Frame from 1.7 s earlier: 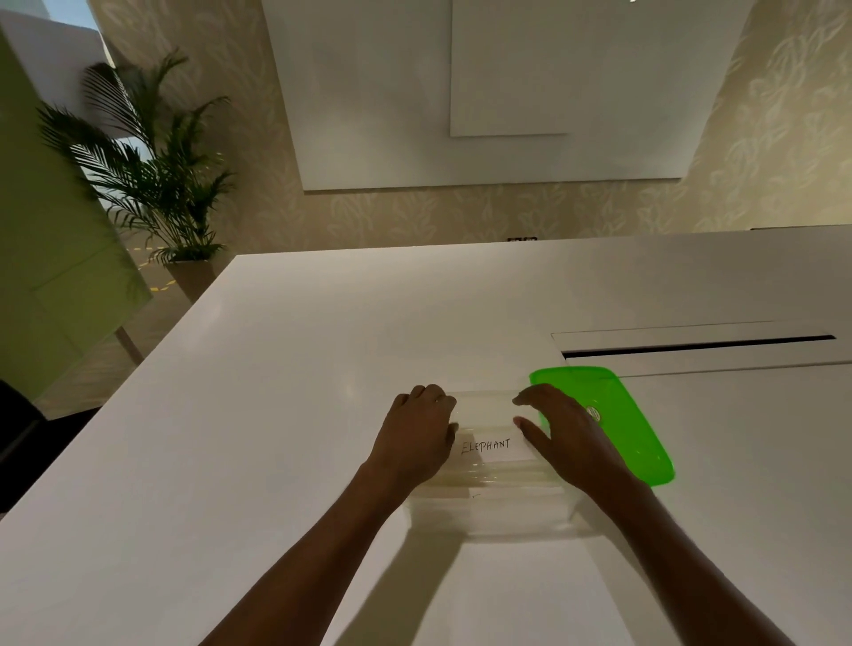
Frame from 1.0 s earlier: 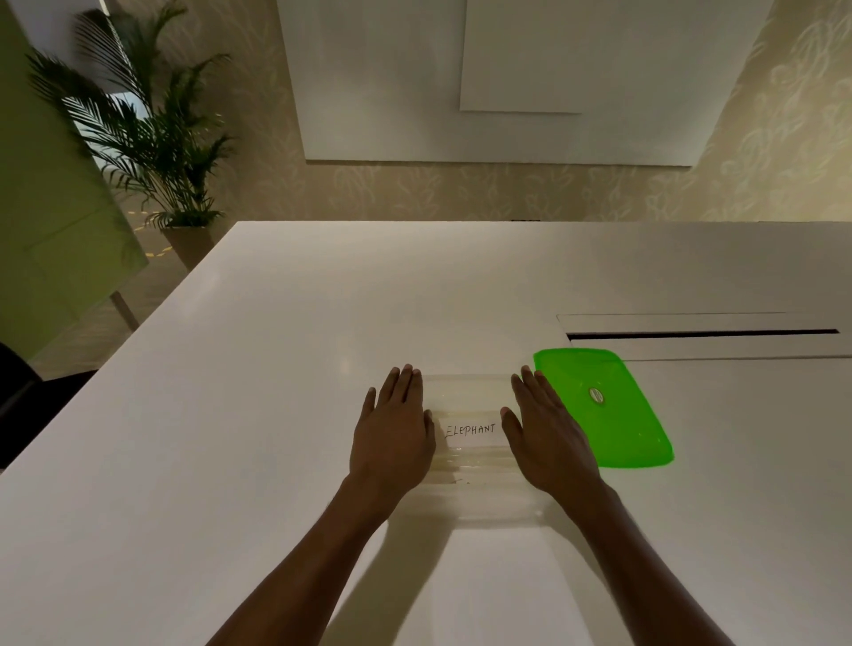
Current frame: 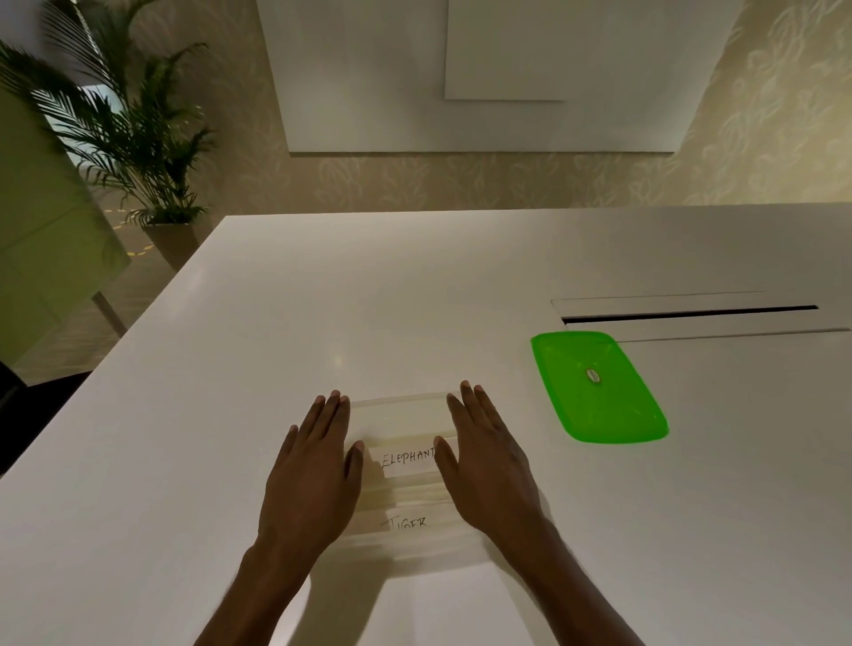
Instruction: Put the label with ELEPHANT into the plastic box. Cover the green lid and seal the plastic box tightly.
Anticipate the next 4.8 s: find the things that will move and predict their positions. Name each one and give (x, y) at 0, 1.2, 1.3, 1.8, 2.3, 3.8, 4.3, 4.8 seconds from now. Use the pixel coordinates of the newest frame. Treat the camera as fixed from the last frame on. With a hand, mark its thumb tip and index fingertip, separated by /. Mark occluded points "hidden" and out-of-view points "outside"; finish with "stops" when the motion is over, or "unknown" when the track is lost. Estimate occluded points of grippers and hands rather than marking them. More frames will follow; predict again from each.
green plastic lid: (596, 382) (602, 380) (600, 381) (596, 382) (625, 389) (411, 431) (414, 371) (413, 397)
left hand: (352, 441)/(339, 394) (595, 395)/(548, 373) (594, 391)/(539, 365) (605, 364)/(549, 361) (586, 364)/(565, 358) (375, 315)/(378, 316) (342, 338)/(356, 340) (331, 339)/(330, 333)
right hand: (439, 432)/(453, 386) (642, 368)/(639, 366) (631, 367)/(636, 362) (610, 370)/(622, 356) (644, 350)/(653, 342) (485, 332)/(474, 329) (523, 347)/(513, 347) (483, 342)/(481, 322)

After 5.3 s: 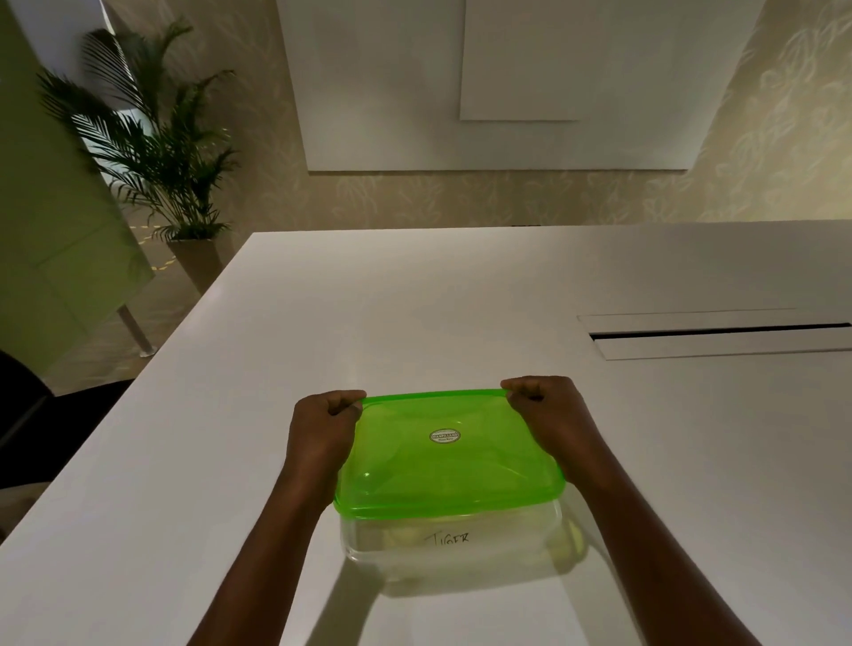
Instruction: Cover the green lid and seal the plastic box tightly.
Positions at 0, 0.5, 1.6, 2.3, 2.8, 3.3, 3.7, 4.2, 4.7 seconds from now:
green plastic lid: (446, 448) (446, 466) (449, 480) (451, 461) stops
left hand: (357, 406)/(365, 394) (354, 424)/(365, 412) (363, 405)/(352, 442) (363, 397)/(357, 427) (361, 399)/(358, 419) (509, 419)/(507, 387) stops
right hand: (514, 394)/(504, 385) (510, 409)/(502, 399) (508, 393)/(527, 422) (510, 382)/(523, 410) (514, 389)/(529, 412) (517, 387)/(523, 419) (541, 463)/(556, 518) (549, 474)/(561, 525) (549, 480)/(565, 532)

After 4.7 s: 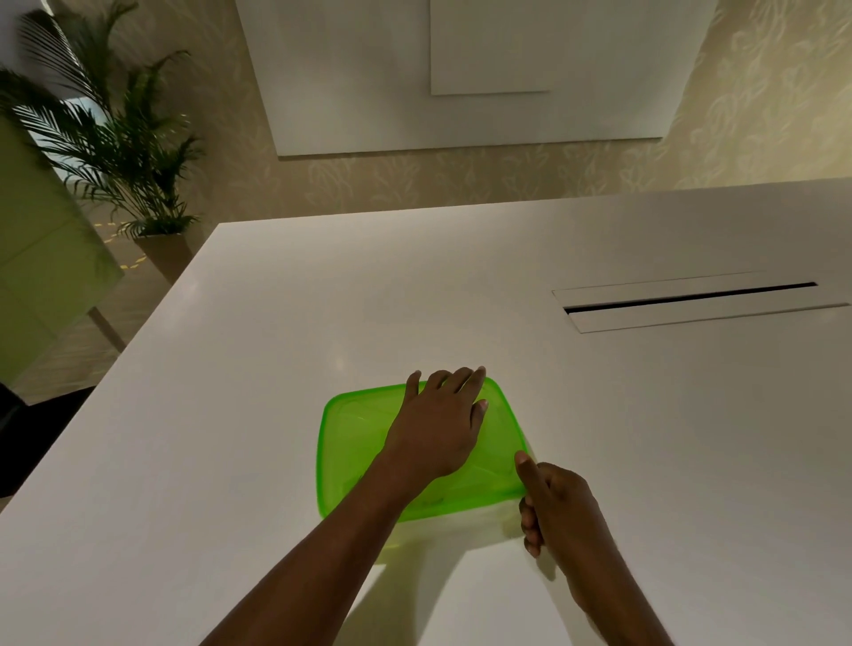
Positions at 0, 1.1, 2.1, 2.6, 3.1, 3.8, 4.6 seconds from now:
green plastic lid: (421, 448) (428, 442) (425, 445) (424, 445) (424, 447) (427, 439) (426, 425)
clear plastic box: (426, 484) (435, 478) (432, 481) (431, 482) (431, 484) (434, 477) (432, 460)
left hand: (479, 399)/(479, 364) (337, 384)/(343, 428) (331, 473)/(343, 537) (332, 478)/(332, 534) (329, 487)/(330, 545) (343, 378)/(327, 406) (339, 353)/(340, 397)
right hand: (518, 455)/(536, 505) (346, 420)/(352, 382) (348, 423)/(349, 384) (348, 422)/(350, 384) (346, 427)/(346, 387) (449, 364)/(466, 381) (472, 342)/(486, 375)

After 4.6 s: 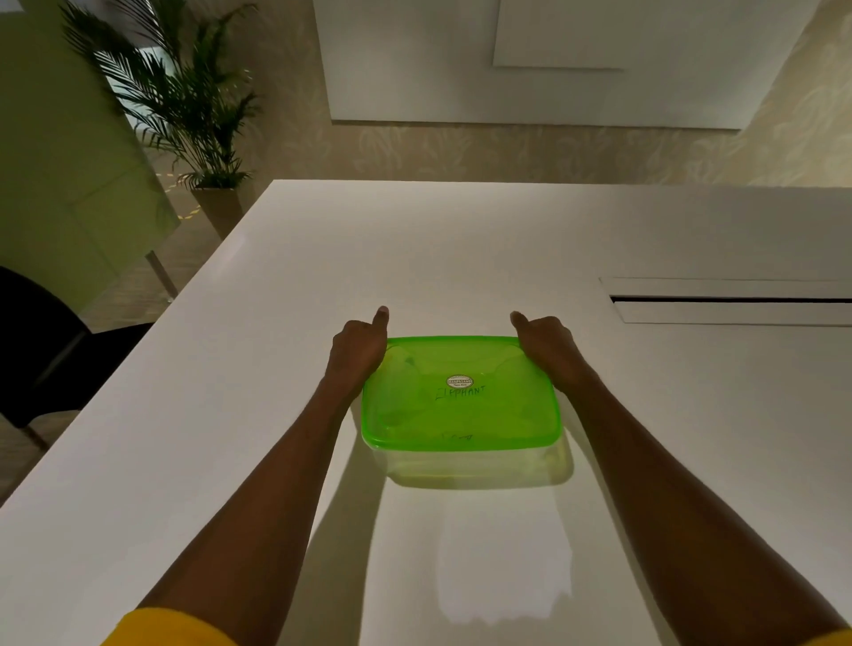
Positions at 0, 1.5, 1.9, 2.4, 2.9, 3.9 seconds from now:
green plastic lid: (459, 390) (459, 390) (463, 391) (472, 372) (486, 329) (487, 298)
clear plastic box: (462, 424) (461, 423) (463, 422) (472, 401) (486, 357) (487, 325)
left hand: (384, 311)/(380, 353) (378, 367)/(361, 358) (450, 377)/(443, 338) (465, 357)/(460, 324) (484, 316)/(474, 294) (481, 290)/(474, 272)
right hand: (515, 316)/(525, 349) (558, 376)/(566, 381) (457, 381)/(463, 345) (476, 357)/(477, 328) (491, 320)/(493, 298) (493, 292)/(494, 272)

